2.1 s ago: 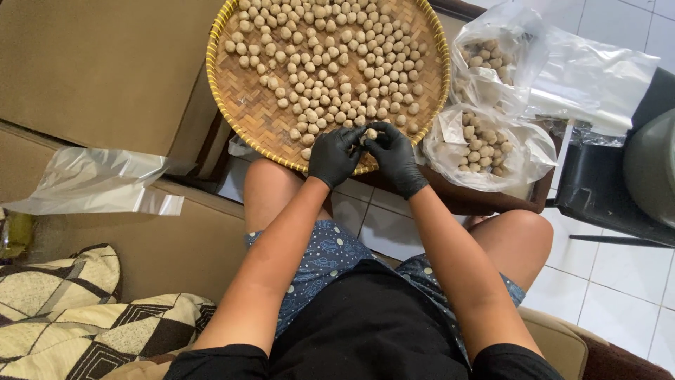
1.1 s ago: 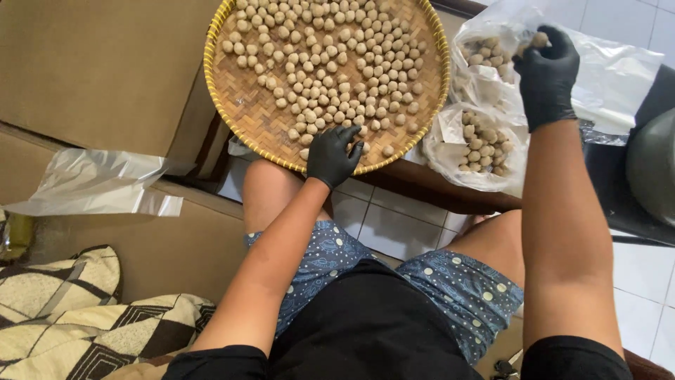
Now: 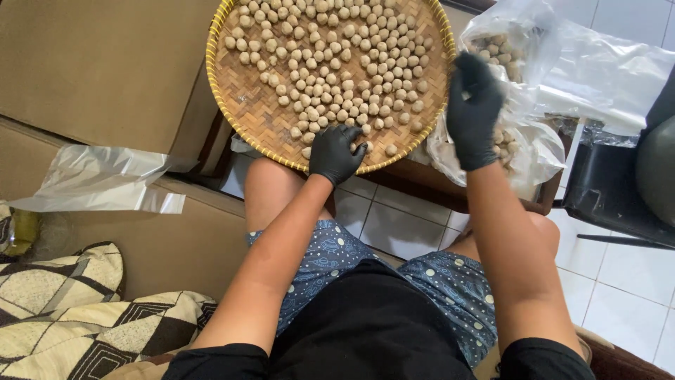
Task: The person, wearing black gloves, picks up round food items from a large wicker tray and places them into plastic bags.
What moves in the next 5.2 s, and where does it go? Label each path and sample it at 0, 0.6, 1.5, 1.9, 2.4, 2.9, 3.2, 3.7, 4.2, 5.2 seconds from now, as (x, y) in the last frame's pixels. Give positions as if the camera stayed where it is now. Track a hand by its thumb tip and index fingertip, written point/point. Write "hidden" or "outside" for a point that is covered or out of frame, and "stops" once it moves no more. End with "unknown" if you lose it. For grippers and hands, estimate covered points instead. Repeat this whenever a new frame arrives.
left hand: (365, 145)/(361, 134) (360, 145)/(360, 135) (360, 143)/(359, 136) (360, 145)/(360, 135) (357, 142)/(354, 128) (317, 147)/(313, 140) (326, 157)/(319, 134) (337, 145)/(328, 123) (315, 116)/(309, 95) (322, 114)/(311, 113)
right hand: (456, 70)/(457, 53) (387, 123)/(395, 106) (374, 124)/(379, 114) (374, 117)/(370, 112) (361, 119)/(374, 121) (360, 119)/(369, 118) (360, 121)/(368, 120) (359, 121)/(367, 120) (359, 124)/(366, 122) (359, 125)/(364, 109)

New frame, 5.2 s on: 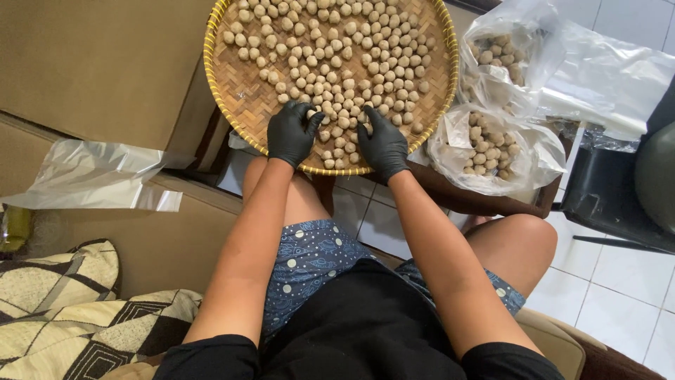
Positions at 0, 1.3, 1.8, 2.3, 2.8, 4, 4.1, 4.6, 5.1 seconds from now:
round beige food ball: (367, 127) hidden (373, 125) (375, 124) (394, 116) hidden hidden hidden hidden
left hand: (323, 112)/(312, 111) (321, 116)/(316, 106) (322, 117)/(316, 107) (322, 116)/(316, 107) (322, 116)/(315, 108) (322, 117)/(314, 106) (322, 118)/(314, 106) (346, 146)/(347, 119) (356, 155)/(353, 137)
right hand: (360, 125)/(365, 108) (370, 120)/(370, 124) (361, 124)/(368, 119) (363, 121)/(368, 118) (385, 108)/(383, 111) (384, 126)/(387, 129) (381, 126)/(384, 128) (358, 136)/(360, 135) (359, 145)/(357, 138)

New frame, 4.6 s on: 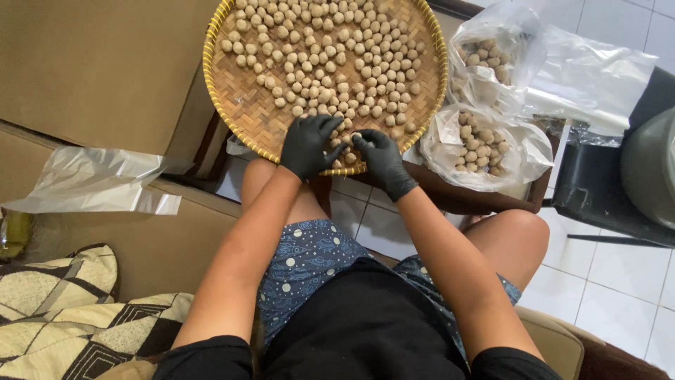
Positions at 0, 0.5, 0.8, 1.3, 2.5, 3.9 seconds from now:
small bunch of beige food balls: hidden hidden (375, 142) (367, 142) (466, 108) (491, 141)
left hand: (341, 145)/(342, 119) (352, 154)/(348, 137) (351, 151)/(341, 142) (349, 150)/(343, 136) (355, 150)/(351, 136) (353, 147)/(348, 139)
right hand: (353, 137)/(355, 136) (354, 145)/(352, 138) (365, 143)/(365, 135) (362, 138)/(360, 137) (459, 114)/(465, 99) (479, 141)/(490, 122)

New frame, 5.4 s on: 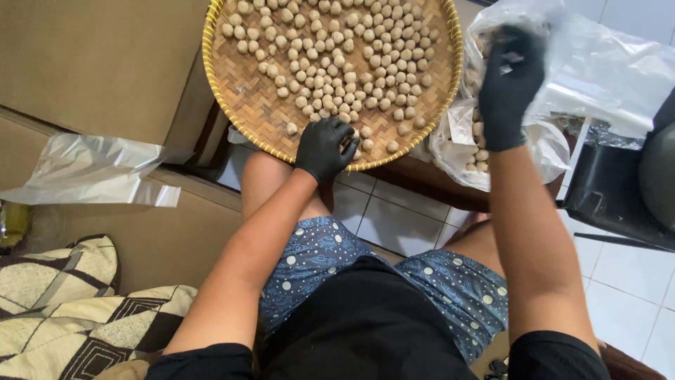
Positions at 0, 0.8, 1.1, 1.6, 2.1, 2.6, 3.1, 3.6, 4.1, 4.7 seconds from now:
left hand: (354, 139)/(348, 138) (353, 141)/(347, 136) (353, 141)/(347, 136) (352, 143)/(345, 136) (348, 135)/(349, 112) (350, 132)/(347, 119) (348, 135)/(345, 118) (351, 138)/(349, 125) (353, 137)/(352, 125) (347, 135)/(348, 116)
right hand: (505, 35)/(505, 29) (369, 125)/(368, 96) (360, 124)/(351, 101) (362, 126)/(361, 112) (344, 125)/(348, 118) (376, 125)/(377, 110) (371, 120)/(365, 116) (360, 117)/(358, 120) (362, 122)/(363, 109) (354, 121)/(354, 117)

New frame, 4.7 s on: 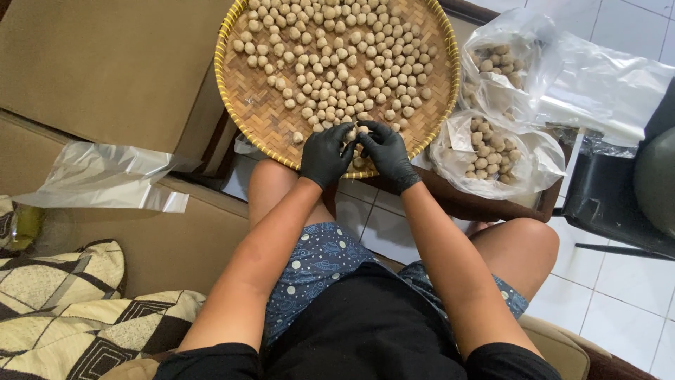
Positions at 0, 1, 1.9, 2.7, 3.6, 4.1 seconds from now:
left hand: (351, 143)/(353, 124) (352, 147)/(359, 127) (355, 139)/(352, 138) (346, 138)/(347, 124) (362, 148)/(352, 143) (360, 150)/(349, 147)
right hand: (358, 129)/(358, 126) (349, 145)/(352, 129) (363, 130)/(359, 128) stops

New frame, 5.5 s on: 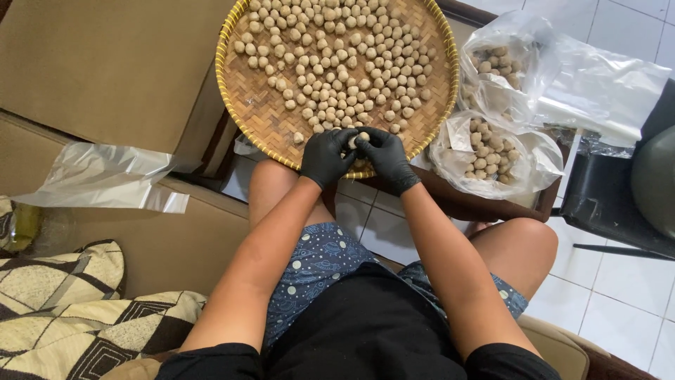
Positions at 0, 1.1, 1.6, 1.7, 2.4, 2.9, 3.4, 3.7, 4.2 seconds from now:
white plastic bag of food balls: (496, 154) (496, 154) (496, 154) (496, 154) (496, 154) (496, 154) (490, 157) (502, 158) (512, 156)
small bunch of beige food balls: (360, 139) (405, 127) (515, 141) (504, 147) hidden hidden hidden hidden hidden
right hand: (351, 136)/(355, 128) (399, 126)/(404, 116) (504, 145)/(520, 127) (497, 148)/(509, 132) (499, 148)/(507, 138) (523, 148)/(528, 140) (528, 180)/(530, 190) (564, 175)/(565, 168) (619, 183)/(652, 178)

